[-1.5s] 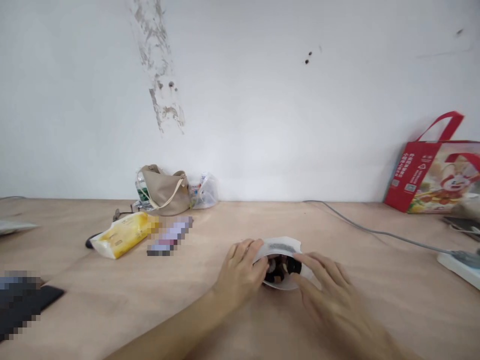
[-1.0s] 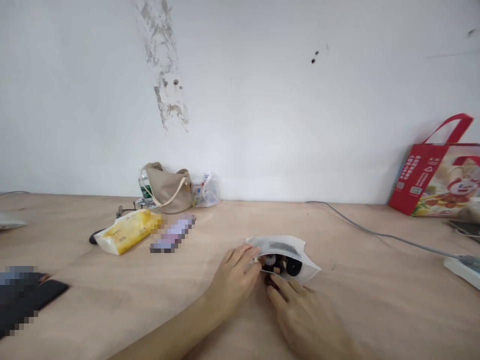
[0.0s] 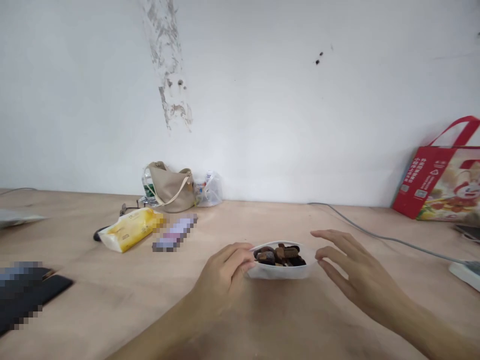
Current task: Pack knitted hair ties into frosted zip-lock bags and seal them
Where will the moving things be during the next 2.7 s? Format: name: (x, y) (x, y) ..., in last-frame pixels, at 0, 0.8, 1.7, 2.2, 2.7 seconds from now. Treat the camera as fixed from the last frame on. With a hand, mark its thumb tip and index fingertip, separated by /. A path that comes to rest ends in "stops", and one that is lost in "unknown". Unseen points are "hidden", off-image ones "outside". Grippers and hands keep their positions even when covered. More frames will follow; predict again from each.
frosted zip-lock bag: (281, 262) (272, 294) (281, 325) (281, 325) (280, 317)
left hand: (246, 259)/(253, 267) (244, 267)/(232, 261) (267, 343)/(280, 319) (270, 342)/(278, 317) (277, 347)/(277, 309)
right hand: (326, 261)/(320, 266) (251, 263)/(246, 260) unknown

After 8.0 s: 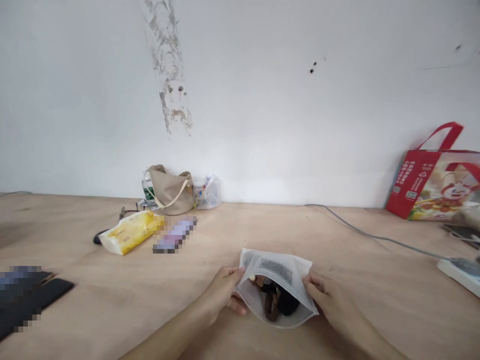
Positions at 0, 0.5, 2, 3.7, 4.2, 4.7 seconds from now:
frosted zip-lock bag: (276, 286) (282, 283) (272, 237) (278, 246) (277, 256) (270, 256)
bunch of knitted hair ties: (275, 297) (279, 292) (276, 289) (272, 315) (275, 324) (273, 329)
left hand: (255, 265)/(256, 285) (254, 280)/(255, 301) (254, 246)/(260, 250) (259, 251)/(261, 256) (252, 265)/(257, 269) (251, 264)/(252, 269)
right hand: (301, 280)/(310, 300) (310, 301)/(295, 288) (297, 259)/(285, 256) (294, 261)/(269, 274) (295, 277)/(272, 294) (296, 262)/(295, 254)

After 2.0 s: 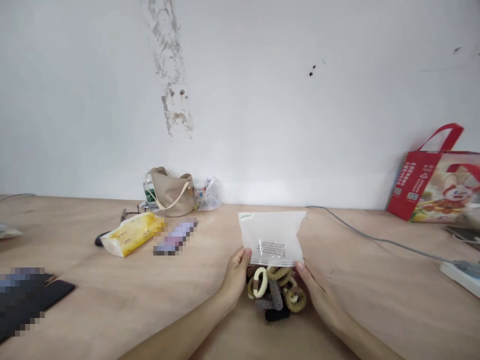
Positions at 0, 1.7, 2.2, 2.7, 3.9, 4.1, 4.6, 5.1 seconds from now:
frosted zip-lock bag: (271, 239) (278, 248) (277, 258) (270, 258) (267, 272) (268, 272) (270, 273) (273, 267)
bunch of knitted hair ties: (276, 291) (272, 318) (275, 327) (273, 332) stops
left hand: (254, 247)/(260, 252) (259, 252)/(261, 258) (252, 267)/(257, 271) (251, 266)/(252, 271) (251, 257)/(251, 262) (252, 257)/(248, 258) (252, 266)/(252, 264) (253, 284)/(260, 276)
right hand: (297, 261)/(285, 258) (293, 263)/(269, 276) (295, 279)/(272, 297) (296, 264)/(296, 256) (284, 262)/(280, 265) (284, 260)/(283, 263) (313, 280)/(308, 264) (318, 315)/(304, 308)

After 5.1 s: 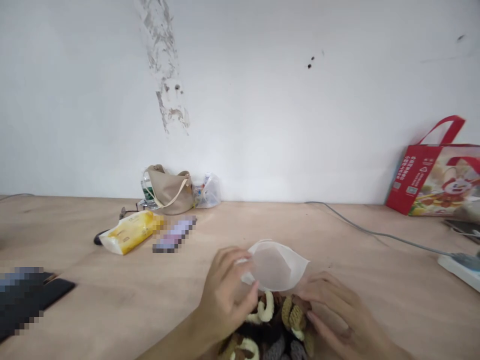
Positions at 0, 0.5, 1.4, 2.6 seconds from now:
bunch of knitted hair ties: (273, 328) (290, 329) (284, 327) (279, 332)
left hand: (251, 280)/(259, 272) (280, 318)/(300, 320) (262, 290)/(277, 290) (266, 318)/(271, 310)
right hand: (316, 309)/(303, 303) (308, 280)/(309, 279) (331, 342)/(325, 332) (298, 310)/(284, 312)

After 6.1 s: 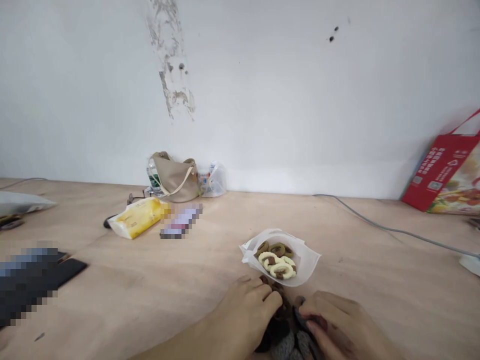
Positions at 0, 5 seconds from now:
bunch of knitted hair ties: (287, 328) (285, 259)
left hand: (268, 315)/(273, 317) (224, 318)/(231, 318)
right hand: (309, 319)/(302, 330) (318, 315)/(308, 325)

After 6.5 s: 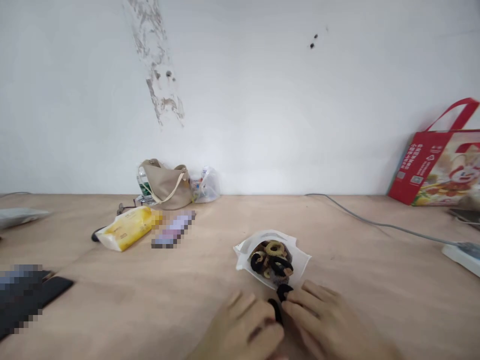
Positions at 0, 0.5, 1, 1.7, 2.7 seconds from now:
frosted zip-lock bag: (271, 258) (271, 258) (271, 258) (267, 262) (284, 268)
bunch of knitted hair ties: (271, 260) (271, 260) (271, 260) (271, 272) (283, 257)
black knitted hair tie: (275, 311) (275, 311) (275, 311) (273, 316) (263, 259)
black knitted hair tie: (284, 293) (284, 305) (283, 310) (278, 261) hidden
right hand: (297, 314)/(287, 321) (306, 309)/(291, 314) (295, 308)/(293, 323) (288, 257)/(281, 261) (320, 244)/(308, 258)

